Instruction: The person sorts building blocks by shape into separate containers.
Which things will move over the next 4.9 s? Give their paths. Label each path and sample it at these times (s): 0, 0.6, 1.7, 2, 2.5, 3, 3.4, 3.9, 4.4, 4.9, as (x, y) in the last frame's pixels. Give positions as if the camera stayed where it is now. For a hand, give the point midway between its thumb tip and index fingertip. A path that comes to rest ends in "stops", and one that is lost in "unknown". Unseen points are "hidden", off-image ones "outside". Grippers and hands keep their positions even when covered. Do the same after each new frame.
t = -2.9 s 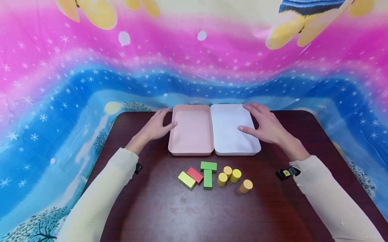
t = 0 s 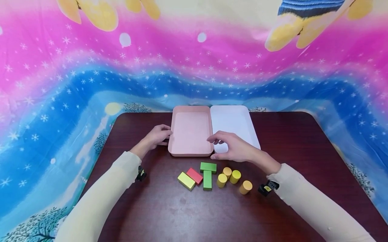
right hand: (212, 150) (209, 157) (210, 165) stops

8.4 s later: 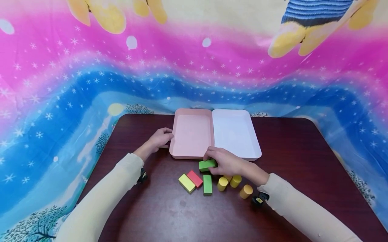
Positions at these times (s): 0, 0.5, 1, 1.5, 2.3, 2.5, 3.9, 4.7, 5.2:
green rectangular block: (207, 165) (206, 165) (206, 164) (205, 159) (207, 156) (207, 155) (206, 151) (206, 151) (203, 152)
right hand: (209, 166) (207, 165) (207, 164) (208, 159) (208, 156) (208, 155) (208, 151) stops

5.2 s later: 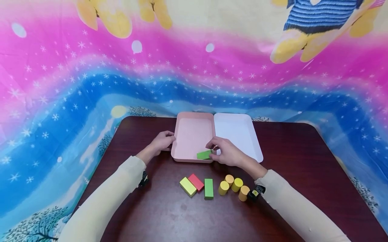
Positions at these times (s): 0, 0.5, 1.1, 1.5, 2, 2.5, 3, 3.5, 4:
right hand: (210, 153) (211, 154) (209, 158) (208, 162) (208, 167) (207, 173) (207, 175) (208, 179) (208, 182)

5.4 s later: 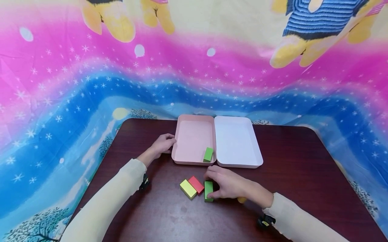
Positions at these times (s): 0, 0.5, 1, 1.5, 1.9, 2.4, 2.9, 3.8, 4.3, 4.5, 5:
green rectangular block: (209, 192) (209, 192) (209, 191) (209, 189) (209, 185) (208, 179) (208, 178) (206, 169) (206, 166) stops
right hand: (208, 190) (208, 193) (208, 194) (208, 190) (208, 185) (208, 180) (208, 178) (206, 170) (206, 167) stops

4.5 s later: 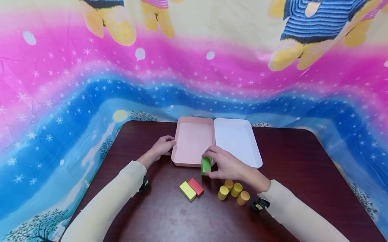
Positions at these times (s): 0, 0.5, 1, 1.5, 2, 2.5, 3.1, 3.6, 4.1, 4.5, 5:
green rectangular block: (206, 166) (208, 166) (207, 165) (207, 162) (206, 158) (208, 155) (207, 147) (206, 145) (208, 141) stops
right hand: (206, 167) (207, 166) (207, 166) (207, 162) (206, 157) (208, 156) (208, 148) (207, 145) (209, 140) stops

